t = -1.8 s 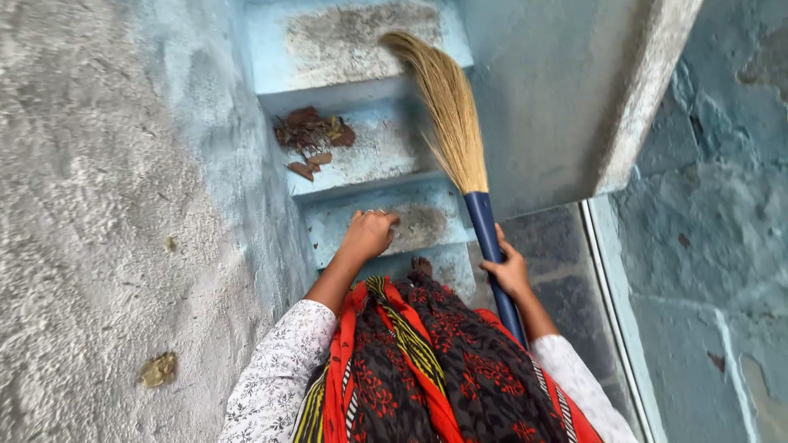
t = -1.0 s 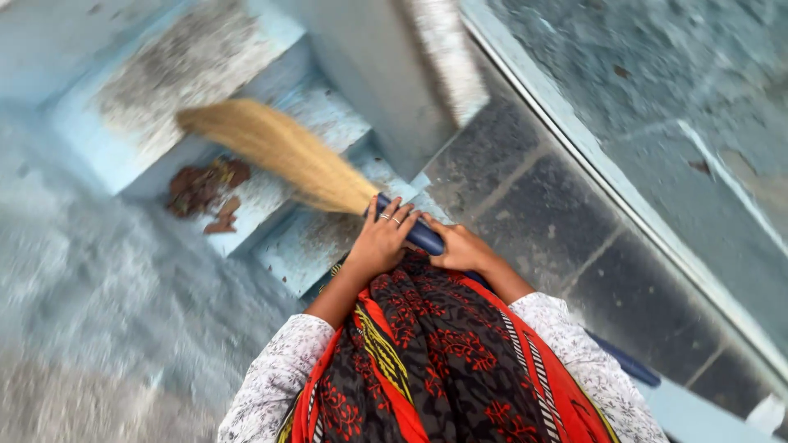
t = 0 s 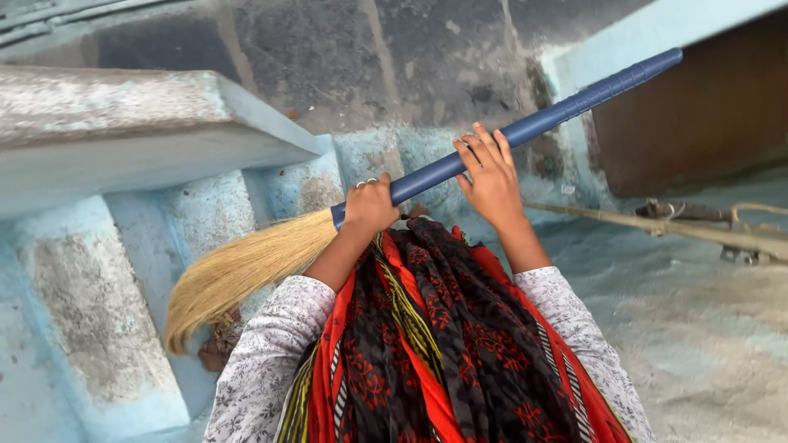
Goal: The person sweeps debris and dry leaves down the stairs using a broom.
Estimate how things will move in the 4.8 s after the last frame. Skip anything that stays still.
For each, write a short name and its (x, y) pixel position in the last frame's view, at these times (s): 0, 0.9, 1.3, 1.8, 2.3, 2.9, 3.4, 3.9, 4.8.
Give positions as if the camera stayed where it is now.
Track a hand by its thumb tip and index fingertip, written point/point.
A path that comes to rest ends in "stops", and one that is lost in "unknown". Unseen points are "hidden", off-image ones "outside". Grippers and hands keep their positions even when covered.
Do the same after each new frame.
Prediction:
grass broom with blue handle: (400, 190) (465, 163) (499, 127) (559, 74) (588, 49) (623, 45) (608, 52) (529, 101) (417, 130)
pale yellow door with metal bolt: (689, 230) (780, 254) outside outside outside outside outside outside hidden
left hand: (389, 206)/(383, 187) (462, 175)/(454, 156) (498, 138)/(489, 124) (562, 81)/(553, 74) (591, 57)/(576, 53) (629, 51)/(613, 44) (616, 58)/(601, 51) (557, 88)/(547, 81) (455, 164)/(441, 154)
right hand: (458, 174)/(456, 144) (598, 221)/(630, 220) (616, 172)/(648, 163) (657, 91)/(688, 80) (713, 51)/(751, 24) (772, 25)/outside (762, 28)/outside (572, 77)/(558, 64) (457, 105)/(455, 96)

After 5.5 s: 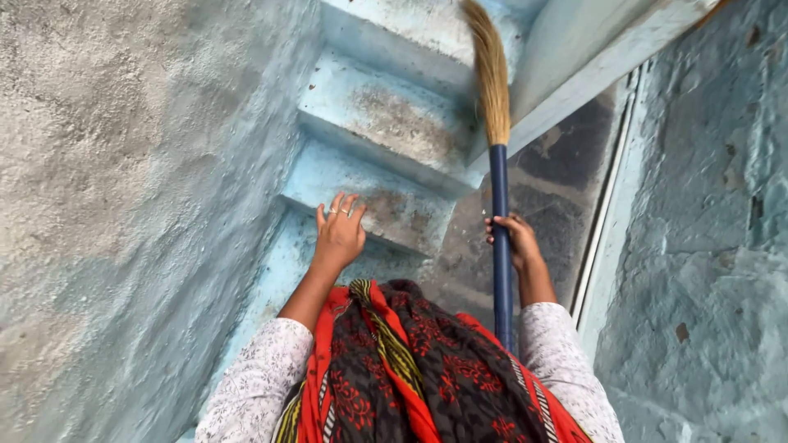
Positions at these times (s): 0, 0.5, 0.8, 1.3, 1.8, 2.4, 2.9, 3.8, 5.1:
grass broom with blue handle: (499, 169) (493, 159) (480, 144) (473, 136) (475, 129) (469, 132) (467, 144) (451, 151) (459, 146)
left hand: (358, 227)/(363, 207) (306, 191)/(312, 175) (279, 182)/(286, 164) (270, 183)/(279, 167) (272, 187)/(281, 170) (260, 192)/(269, 176) (262, 182)/(271, 167) (267, 191)/(276, 178) (256, 186)/(263, 169)
right hand: (497, 218)/(497, 215) (477, 220)/(489, 214) (466, 184)/(473, 186) (455, 179)/(467, 178) (463, 166)/(468, 171) (452, 180)/(463, 177) (447, 191)/(475, 172) (431, 201)/(460, 187) (437, 189)/(463, 186)

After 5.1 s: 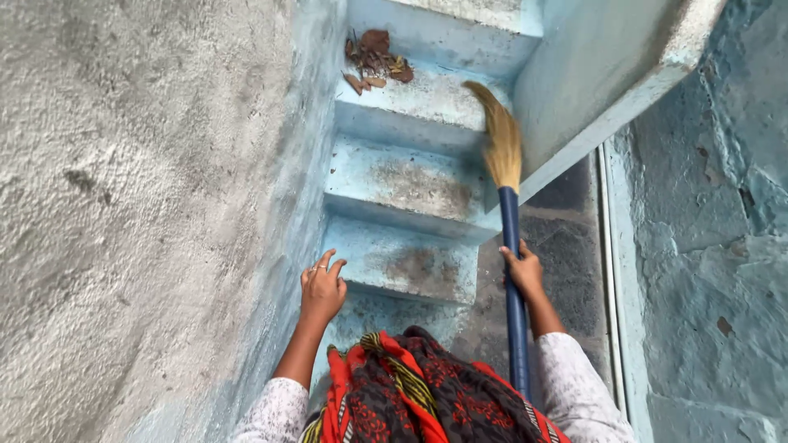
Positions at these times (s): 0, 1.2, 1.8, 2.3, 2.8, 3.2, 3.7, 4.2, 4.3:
grass broom with blue handle: (508, 207) (496, 196) (506, 171) (505, 175) (466, 128) (449, 166) (453, 134) (445, 177) (454, 174)
pile of dry leaves and debris: (376, 62) (376, 62) (376, 62) (376, 62) (372, 58) (358, 72) (362, 81) (352, 97) (352, 111)
left hand: (339, 280)/(343, 264) (346, 202)/(352, 181) (308, 134)/(302, 110) (307, 134)/(305, 107) (307, 129)/(297, 107) (303, 137)/(291, 123) (304, 137)/(291, 120) (304, 139)/(290, 123) (304, 136)/(292, 112)
right hand: (500, 248)/(519, 240) (497, 248)/(512, 228) (515, 230)/(527, 209) (520, 241)/(535, 216) (479, 179)/(490, 155) (468, 221)/(476, 191) (460, 190)/(476, 165) (466, 238)/(477, 211) (473, 238)/(486, 209)

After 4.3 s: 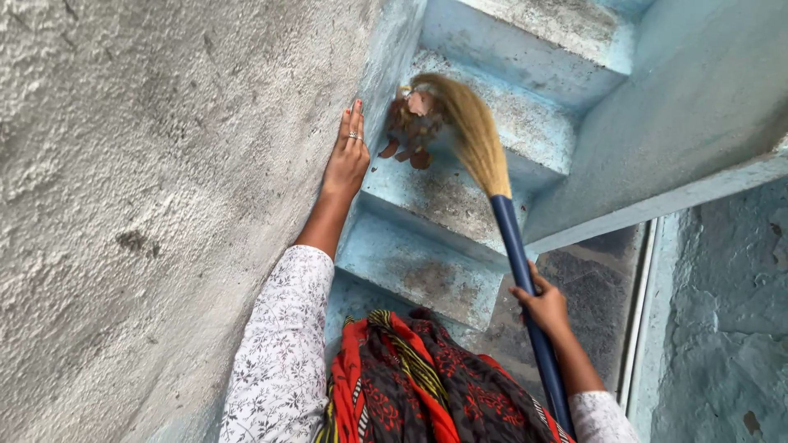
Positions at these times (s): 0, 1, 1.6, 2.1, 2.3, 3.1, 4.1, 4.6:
grass broom with blue handle: (506, 215) (514, 243) (499, 236) (493, 257) (542, 255) (561, 250) (508, 158) (532, 168)
pile of dry leaves and debris: (412, 124) (405, 156) stops
left hand: (360, 148)/(354, 122) (359, 149)/(352, 123) (358, 153)/(347, 138) (357, 154)/(344, 146) (355, 153)/(344, 149) (356, 151)/(349, 144) (373, 198)/(372, 200) (389, 229)/(392, 230)
right hand: (510, 288)/(530, 260) (517, 324)/(541, 294) (489, 302)/(508, 285) (494, 340)/(518, 312) (522, 332)/(554, 309) (533, 305)/(564, 290) (508, 213)/(525, 186) (538, 239)/(557, 206)

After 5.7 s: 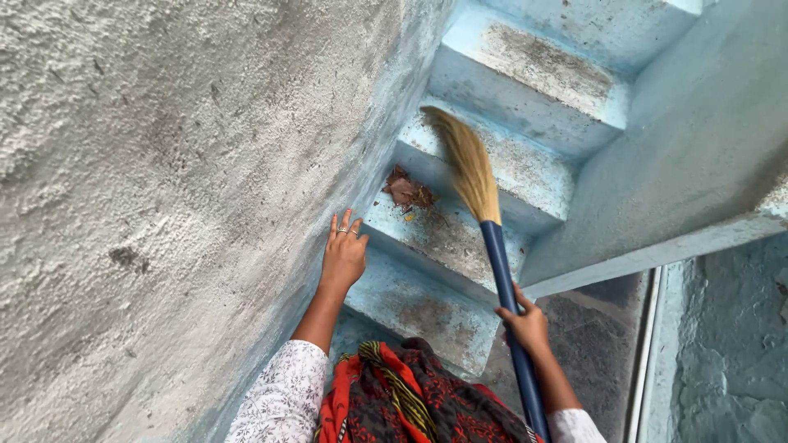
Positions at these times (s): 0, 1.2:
left hand: (359, 243)/(362, 243) (343, 247)/(347, 249)
right hand: (497, 309)/(515, 280) (478, 309)/(497, 282)

